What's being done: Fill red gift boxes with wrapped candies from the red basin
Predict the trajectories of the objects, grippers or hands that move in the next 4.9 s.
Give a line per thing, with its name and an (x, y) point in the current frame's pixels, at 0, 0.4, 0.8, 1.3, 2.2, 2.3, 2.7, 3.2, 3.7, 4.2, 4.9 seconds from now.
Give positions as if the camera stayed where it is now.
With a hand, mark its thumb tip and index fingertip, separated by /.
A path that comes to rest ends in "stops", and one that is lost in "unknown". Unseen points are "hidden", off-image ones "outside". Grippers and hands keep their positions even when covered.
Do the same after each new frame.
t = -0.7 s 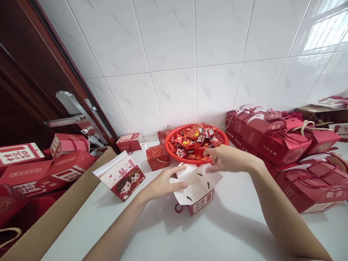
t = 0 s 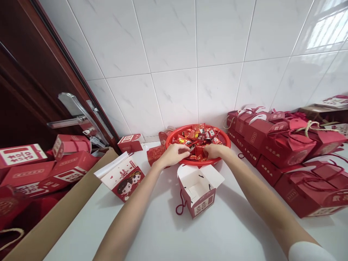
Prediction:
left hand: (190, 153)/(192, 152) (197, 156)/(198, 156) (196, 156)/(198, 154) (195, 153)/(198, 150) (195, 150)/(198, 146) (195, 150)/(198, 146) (195, 151)/(198, 147) (195, 152)/(198, 147) (197, 147)/(197, 144) (195, 143)/(191, 147) (184, 138)/(186, 138)
right hand: (209, 163)/(206, 159) (205, 160)/(203, 161) (201, 164)/(203, 162) (201, 161)/(199, 160) (196, 140)/(200, 143) unknown

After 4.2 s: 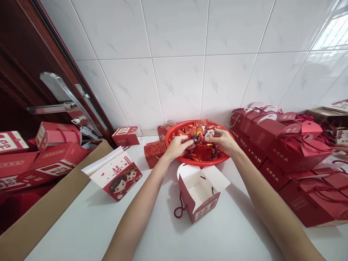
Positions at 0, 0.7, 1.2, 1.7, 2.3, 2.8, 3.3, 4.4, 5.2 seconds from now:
left hand: (197, 141)/(192, 145) (186, 135)/(188, 134) (182, 153)/(187, 150) (184, 140)/(184, 143) (187, 146)/(187, 142) (191, 143)/(192, 141) (193, 137)/(194, 135) (177, 150)/(183, 143) (183, 141)/(189, 134)
right hand: (204, 139)/(205, 133) (203, 137)/(206, 138) (204, 133)/(208, 137) (204, 133)/(208, 137) (205, 133)/(208, 136) (207, 134)/(207, 135) (205, 137)/(204, 137) (207, 131)/(209, 135) (207, 131)/(208, 134)

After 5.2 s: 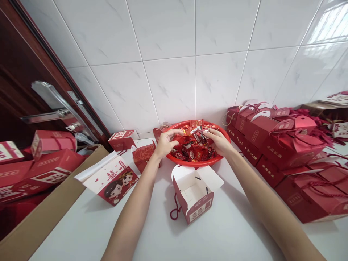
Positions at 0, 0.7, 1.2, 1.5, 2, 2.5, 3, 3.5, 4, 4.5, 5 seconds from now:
bunch of dark red and white wrapped candies: (198, 134) (199, 134) (199, 134) (199, 134) (198, 134) (198, 134) (197, 136) (202, 140) (196, 162) (192, 187) (192, 197)
bunch of red wrapped candies: hidden hidden hidden hidden hidden (181, 138) (182, 145) (188, 153) (187, 156) (184, 162) (191, 156)
left hand: (177, 143)/(183, 135) (183, 138)/(185, 136) unknown
right hand: (200, 132)/(202, 134) (200, 131)/(204, 135) (201, 131)/(205, 135) (201, 131)/(205, 135) (201, 131)/(205, 135) (202, 129)/(205, 134) (201, 130)/(202, 134) (201, 136)/(203, 139) (191, 160)/(206, 162) (192, 171)/(194, 177) (190, 164)/(188, 152)

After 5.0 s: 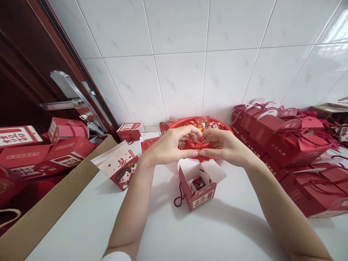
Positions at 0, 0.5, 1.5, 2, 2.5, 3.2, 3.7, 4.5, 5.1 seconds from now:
red gift box with cord handle: (198, 186) (198, 186) (189, 205) (191, 205) (193, 205) (191, 184) (193, 185) (194, 185) (205, 179)
bunch of red wrapped candies: (198, 147) (197, 185) (197, 185) hidden hidden hidden hidden hidden hidden
left hand: (202, 153)/(203, 141) (192, 153)/(192, 150) (177, 202)/(189, 178) (181, 196)/(187, 173) unknown
right hand: (198, 154)/(195, 144) (202, 162)/(204, 161) (202, 226)/(195, 197) (195, 205)/(197, 197) (191, 207)/(200, 185) (194, 168)/(205, 167) (190, 173)/(192, 171) (191, 163)/(204, 166) (204, 151)/(211, 160)

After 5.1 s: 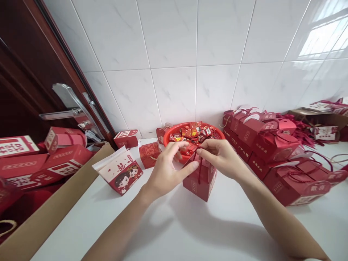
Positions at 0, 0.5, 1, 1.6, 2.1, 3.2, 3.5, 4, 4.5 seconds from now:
red gift box with cord handle: (200, 176) (228, 183) outside (308, 137) (302, 138) hidden hidden hidden hidden
red and white gift box with cartoon couple: (120, 172) (120, 172) (120, 172) (120, 172) (120, 172) (129, 172) (180, 197) (188, 181) (192, 183)
left hand: (197, 163)/(191, 147) (214, 197)/(214, 160) (191, 167)/(196, 151) (179, 162)/(184, 147) (179, 162)/(184, 145) (132, 156)/(132, 153) (171, 161)/(174, 165) (185, 158)/(190, 159) (193, 168)/(199, 165)
right hand: (197, 151)/(203, 159) (241, 152)/(242, 158) outside (302, 111)/(308, 111) (296, 116)/(300, 122) (201, 153)/(202, 158) (187, 180)/(175, 172) (201, 176)/(187, 171) (206, 149)/(201, 147)

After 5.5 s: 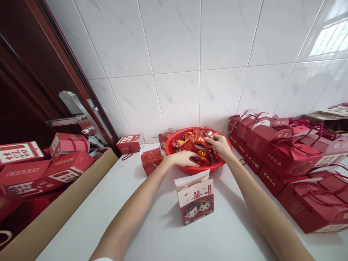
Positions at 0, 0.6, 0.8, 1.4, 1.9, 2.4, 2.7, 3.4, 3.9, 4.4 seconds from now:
small red and white wrapped candy: hidden hidden hidden hidden hidden hidden (201, 149) (196, 139) (195, 142) (196, 144)
left hand: (197, 166)/(200, 159) (197, 169)/(197, 161) (195, 170)/(198, 159) (198, 171)/(204, 156) (199, 168)/(205, 158) (201, 166)/(207, 157) (202, 158)/(205, 146) (199, 143)/(197, 133) (197, 143)/(198, 140) (194, 144)/(200, 141)
right hand: (202, 138)/(206, 141) (206, 140)/(208, 137) (206, 140)/(207, 138) (209, 140)/(209, 138) (210, 140)/(209, 138) (209, 139)/(209, 139) (209, 139)/(210, 139) (201, 144)/(205, 141) (204, 140)/(207, 139) (204, 139)/(206, 137)

